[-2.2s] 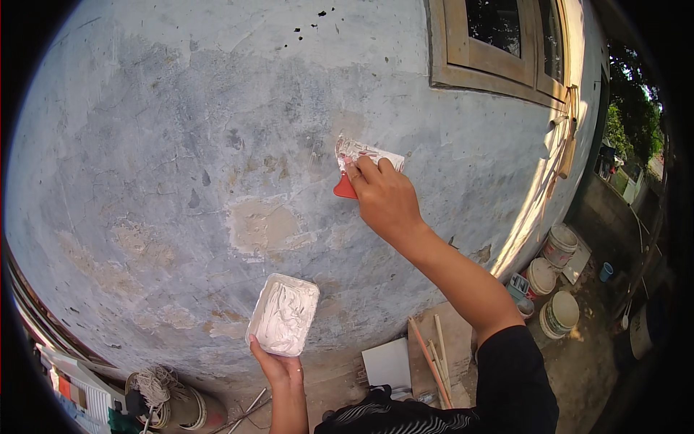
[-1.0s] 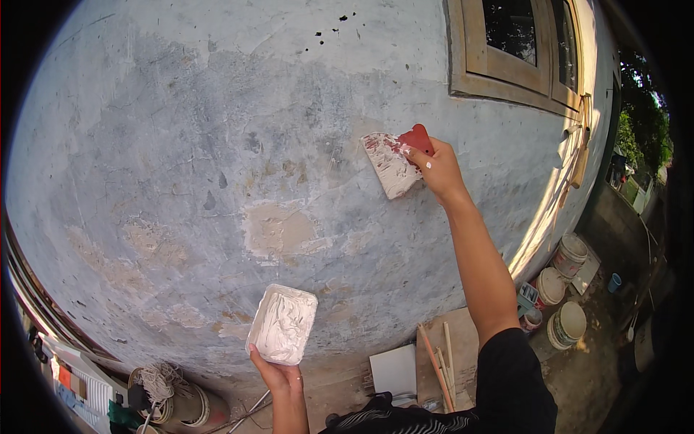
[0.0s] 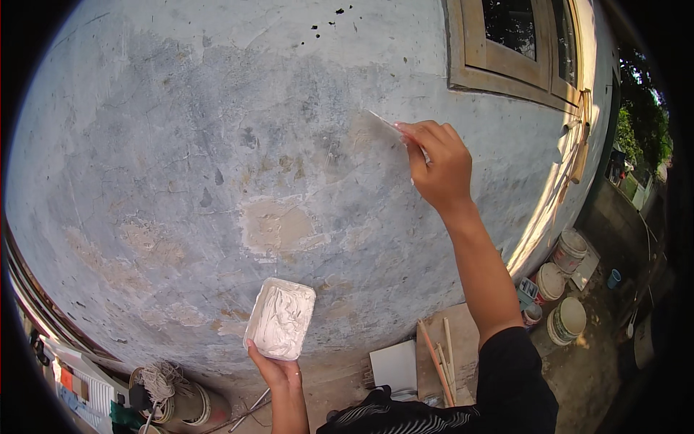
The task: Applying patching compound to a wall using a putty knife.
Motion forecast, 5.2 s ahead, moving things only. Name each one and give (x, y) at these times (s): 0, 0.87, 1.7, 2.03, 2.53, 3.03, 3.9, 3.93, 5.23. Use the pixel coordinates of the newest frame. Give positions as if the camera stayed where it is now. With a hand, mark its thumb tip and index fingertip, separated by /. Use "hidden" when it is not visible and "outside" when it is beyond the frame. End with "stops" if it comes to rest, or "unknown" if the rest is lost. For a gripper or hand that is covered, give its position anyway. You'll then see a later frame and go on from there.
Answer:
white plastic tub of patching compound: hidden (303, 320) (303, 327) (305, 323) (310, 315) (300, 316) (329, 326) (330, 327) (354, 341)
red putty knife: (398, 133) (362, 183) (334, 235) (360, 246) (348, 328) (391, 320) (382, 303) (384, 302) (391, 289)
right hand: (412, 140)/(407, 129) (375, 198)/(366, 187) (351, 242)/(338, 232) (380, 260)/(363, 245) (359, 345)/(341, 338) (406, 327)/(392, 322) (391, 302)/(385, 296) (392, 301)/(386, 294) (418, 298)/(399, 288)

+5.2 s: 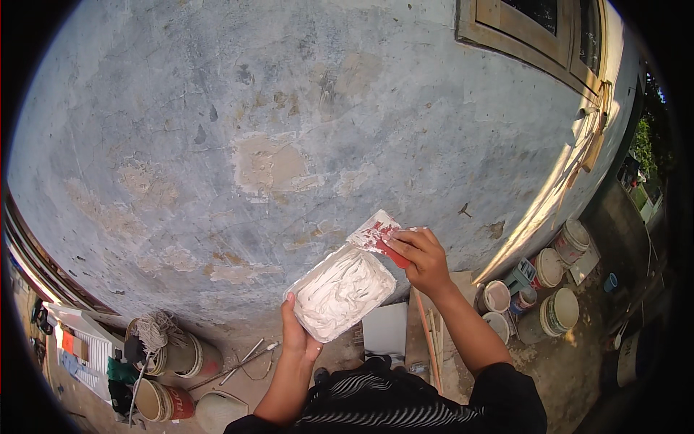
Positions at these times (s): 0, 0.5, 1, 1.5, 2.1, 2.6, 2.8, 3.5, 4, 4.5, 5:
white plastic tub of patching compound: (340, 292) (345, 289) (343, 288) (342, 287) (360, 283) (364, 282) (371, 281) (356, 277) (366, 276) stops
red putty knife: (382, 239) (378, 252) (421, 239) (422, 243) (407, 256) (408, 264) (381, 286) (437, 241) (429, 240) (427, 245) (419, 249)
right hand: (409, 253)/(390, 239) (402, 267)/(383, 262) (424, 265)/(421, 254) (433, 256)/(430, 248) (420, 275)/(413, 260) (416, 285)/(404, 265) (399, 300)/(378, 285) (457, 252)/(451, 240) (446, 258)/(440, 245) (442, 261)/(435, 245) (430, 263)/(424, 248)

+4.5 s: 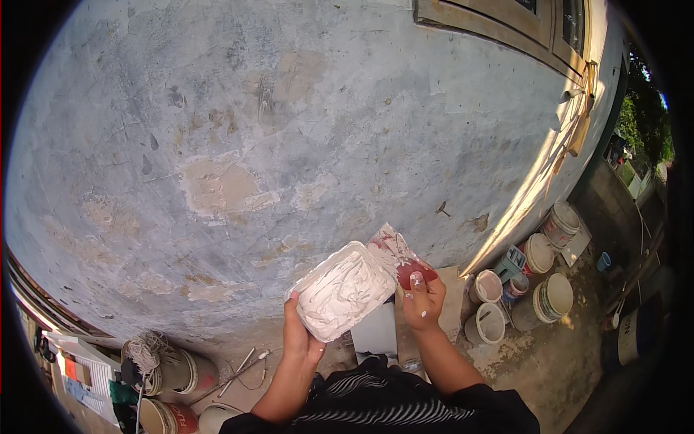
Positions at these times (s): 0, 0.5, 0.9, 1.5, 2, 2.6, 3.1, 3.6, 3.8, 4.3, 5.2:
white plastic tub of patching compound: (343, 292) (341, 292) (339, 292) (321, 295) (318, 306) (327, 311) (327, 310) (322, 303) (325, 302) (345, 307) (344, 286)
red putty knife: (398, 257) (390, 261) (387, 263) (403, 258) (374, 270) (372, 284) (378, 290) (392, 291) (392, 270) (395, 268) (376, 265)
right hand: (415, 275)/(407, 257) (403, 277)/(395, 260) (399, 277)/(391, 263) (421, 259)/(416, 252) (389, 251)/(380, 243) (382, 267)/(371, 261) (388, 275)/(378, 267) (401, 275)/(393, 268) (408, 256)/(404, 251) (413, 268)/(404, 261) (373, 268)/(377, 266)

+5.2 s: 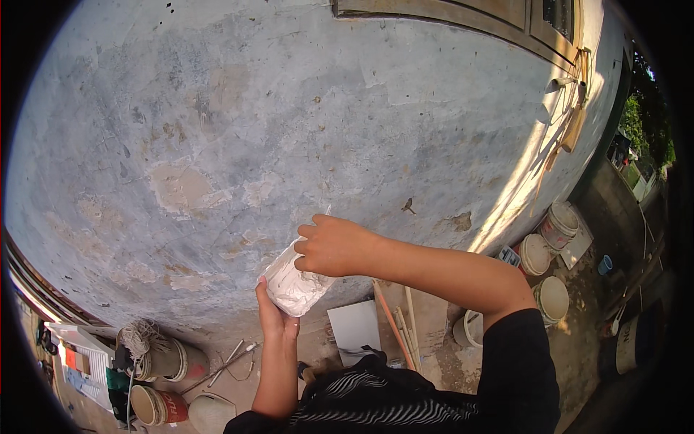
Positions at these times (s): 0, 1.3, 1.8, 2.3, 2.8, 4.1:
white plastic tub of patching compound: (297, 280) (313, 280) (320, 278) (325, 282) (324, 294) (308, 286)
red putty knife: (318, 260) (328, 264) (345, 277) (335, 290) (337, 292) (379, 259)
left hand: (261, 277)/(282, 266) (277, 288)/(298, 276) (281, 285)/(301, 273) (285, 288)/(306, 276) (285, 298)/(308, 289) (274, 296)/(290, 284)
right hand: (314, 263)/(318, 262) (340, 262)/(332, 256) (366, 280)/(363, 274) (360, 296)/(354, 290) (365, 296)/(358, 288) (402, 257)/(395, 250)

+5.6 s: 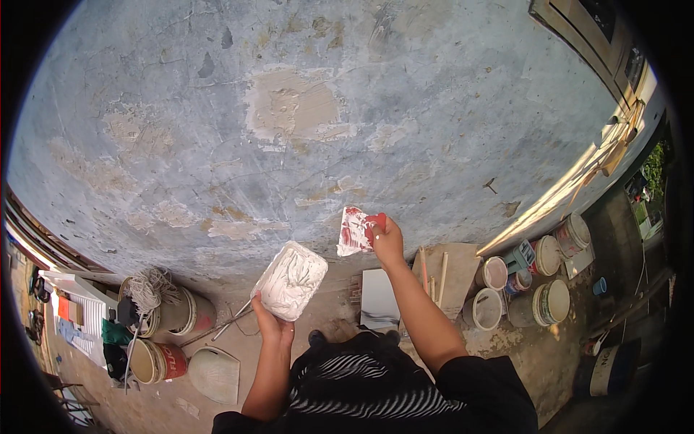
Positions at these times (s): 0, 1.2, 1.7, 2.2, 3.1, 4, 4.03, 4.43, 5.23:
white plastic tub of patching compound: (291, 281) (281, 272) (279, 276) (287, 272) (301, 271) (321, 272) (321, 273) (314, 276) (307, 277)
red putty knife: (359, 231) (334, 213) (352, 224) (362, 226) (369, 221) (353, 254) (353, 255) (377, 231) (362, 215)
left hand: (257, 291)/(275, 278) (248, 285)/(264, 271) (246, 290)/(262, 275) (252, 284)/(270, 269) (268, 284)/(282, 269) (300, 287)/(305, 269) (300, 288)/(305, 270) (294, 290)/(299, 274) (287, 293)/(291, 274)
right hand: (374, 224)/(370, 222) (350, 209)/(349, 206) (369, 220)/(369, 217) (376, 221)/(379, 218) (385, 219)/(385, 217) (365, 257)/(370, 255) (366, 259)/(370, 256) (390, 235)/(386, 233) (376, 214)/(370, 213)

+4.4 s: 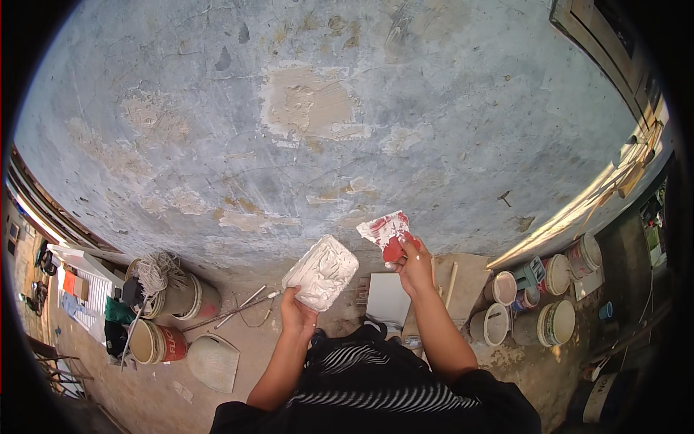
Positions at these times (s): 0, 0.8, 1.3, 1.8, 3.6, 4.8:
red putty knife: (388, 234) (376, 218) (380, 211) (378, 222) (378, 224) (373, 225)
right hand: (401, 240)/(398, 238) (390, 217)/(384, 216) (398, 218)/(393, 217) (388, 228)/(385, 226) (382, 234)/(382, 229) (380, 237)/(379, 234)

